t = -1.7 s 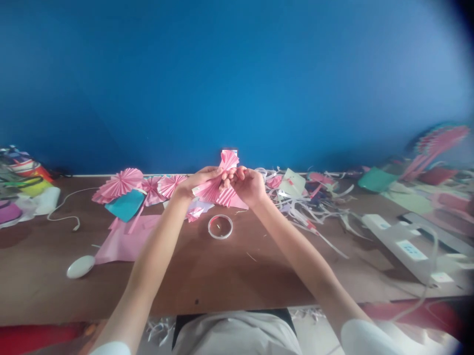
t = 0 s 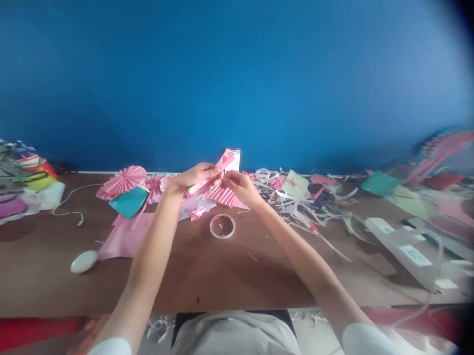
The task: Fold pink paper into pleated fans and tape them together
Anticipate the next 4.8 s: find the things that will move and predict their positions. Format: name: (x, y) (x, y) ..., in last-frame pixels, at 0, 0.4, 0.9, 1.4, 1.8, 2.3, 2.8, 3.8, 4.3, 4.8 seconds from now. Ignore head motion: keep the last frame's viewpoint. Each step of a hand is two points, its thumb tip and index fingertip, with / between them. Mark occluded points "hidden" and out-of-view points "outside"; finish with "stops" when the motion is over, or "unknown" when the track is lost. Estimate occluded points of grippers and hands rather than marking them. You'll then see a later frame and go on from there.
pink pleated paper fan: (216, 171) (205, 161) (195, 154) (217, 166) (224, 173) (224, 172) (225, 171) (226, 207) (218, 203) (220, 205)
thin red string: (223, 176) (219, 173) (215, 159) (230, 166) (231, 169) (232, 173) (233, 171) hidden hidden hidden
left hand: (221, 169)/(219, 180) (211, 159)/(210, 170) (200, 151)/(202, 158) (220, 166)/(222, 174) (228, 172)/(226, 180) (230, 169)/(234, 174) (229, 165)/(232, 171) (233, 201)/(234, 202) (220, 198)/(220, 199) (220, 199)/(220, 200)
right hand: (224, 179)/(224, 183) (236, 168)/(233, 178) (254, 155)/(258, 172) (239, 165)/(232, 164) (228, 174)/(224, 179) (228, 176)/(228, 176) (234, 169)/(233, 177) (241, 192)/(246, 195) (241, 195)/(245, 199) (242, 194)/(250, 199)

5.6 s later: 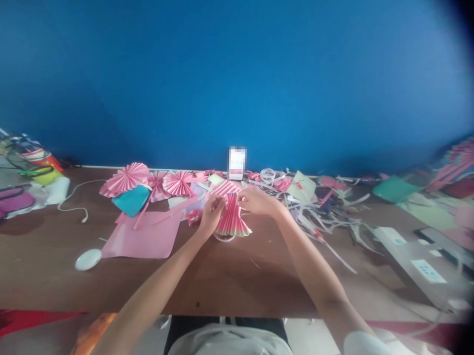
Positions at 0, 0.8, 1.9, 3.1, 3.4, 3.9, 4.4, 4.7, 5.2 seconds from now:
left hand: (226, 200)/(226, 201) (215, 195)/(212, 206) (211, 193)/(211, 200) (236, 209)/(235, 210) (234, 204)/(233, 212) (226, 197)/(229, 205) (225, 197)/(228, 207) (221, 195)/(227, 200) (224, 199)/(225, 210)
right hand: (241, 202)/(243, 208) (248, 203)/(251, 208) (251, 203)/(243, 197) (232, 199)/(227, 203) (231, 191)/(225, 192) (240, 203)/(233, 205) (235, 206)/(234, 210) (239, 210)/(242, 211) (242, 212)/(243, 214)

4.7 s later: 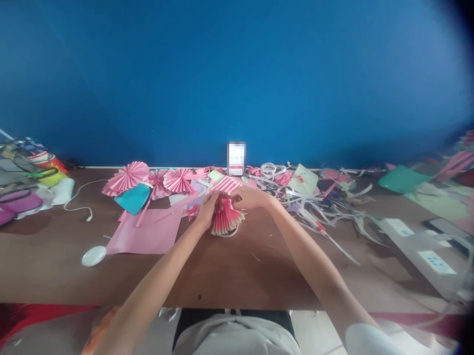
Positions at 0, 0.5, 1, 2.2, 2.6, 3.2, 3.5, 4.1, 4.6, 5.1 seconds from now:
pink pleated paper fan: (226, 214) (228, 215) (230, 214) (227, 210) (227, 210) (225, 202) (221, 199) (224, 198) (210, 191) (220, 196)
left hand: (220, 191)/(226, 195) (222, 194)/(224, 205) (225, 200)/(227, 203) (217, 190)/(219, 200) (209, 188)/(215, 199) (202, 191)/(204, 204) (193, 187)/(195, 202) (200, 191)/(199, 203) (189, 185)/(190, 196) (204, 178)/(204, 193)
right hand: (238, 206)/(241, 206) (241, 207)/(243, 209) (237, 199)/(236, 203) (233, 183)/(233, 189) (235, 180)/(242, 181) (261, 182)/(258, 178) (274, 181)/(265, 180) (277, 177)/(269, 178) (274, 154)/(279, 154) (258, 175)/(251, 176)

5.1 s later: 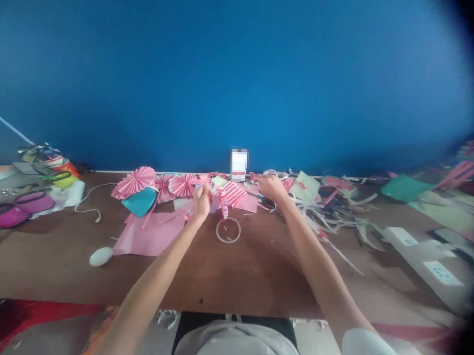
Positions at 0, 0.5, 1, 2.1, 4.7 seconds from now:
left hand: (209, 183)/(208, 198) (215, 179)/(212, 194) (215, 180)/(213, 193) (215, 184)/(210, 198) (224, 199)/(224, 188)

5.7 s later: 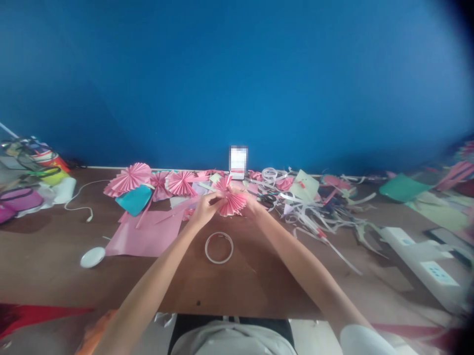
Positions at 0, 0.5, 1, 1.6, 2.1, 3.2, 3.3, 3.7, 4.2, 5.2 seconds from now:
pink pleated paper fan: (229, 196) (228, 197) (227, 194) (229, 195) (221, 195) (219, 199) (221, 198) (224, 194) (229, 192) (224, 194)
left hand: (226, 200)/(224, 203) (226, 199)/(228, 196) (220, 197)/(223, 194) (223, 197)/(224, 203) (214, 191)/(219, 192) (217, 202)/(216, 204) (218, 198)/(217, 201) (222, 196)/(221, 195) (225, 195)/(224, 196) (213, 195)/(214, 196)
right hand: (229, 188)/(226, 192) (226, 192)/(226, 195) (226, 189)/(233, 200) (230, 186)/(234, 198) (223, 192)/(226, 202) (221, 194)/(220, 198) (222, 193)/(220, 196) (222, 195)/(221, 194) (226, 195)/(223, 198) (227, 194)/(225, 195)

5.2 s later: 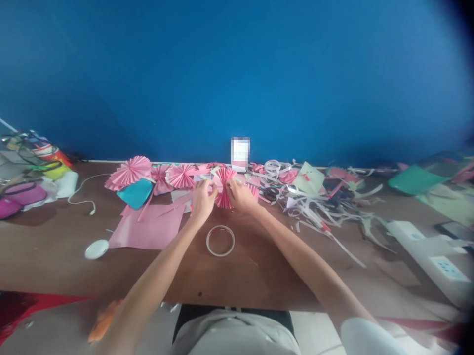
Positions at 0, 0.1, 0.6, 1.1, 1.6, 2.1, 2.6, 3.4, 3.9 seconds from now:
pink pleated paper fan: (224, 187) (223, 187) (228, 188) (232, 189) (232, 187) (238, 178) (237, 173) (233, 165) hidden
left hand: (214, 188)/(215, 189) (212, 187)/(213, 188) (212, 189)/(214, 191) (212, 191)/(213, 189) (211, 186)/(214, 186) (228, 179)/(231, 179) (238, 174)/(240, 172) (236, 166)/(234, 167) unknown
right hand: (228, 187)/(226, 189) (229, 187)/(227, 187) (232, 185)/(231, 187) (236, 183)/(235, 186) (236, 180)/(235, 183) (240, 174)/(235, 174) (246, 167)/(242, 168) (234, 170)/(234, 168) (248, 164)/(247, 169)

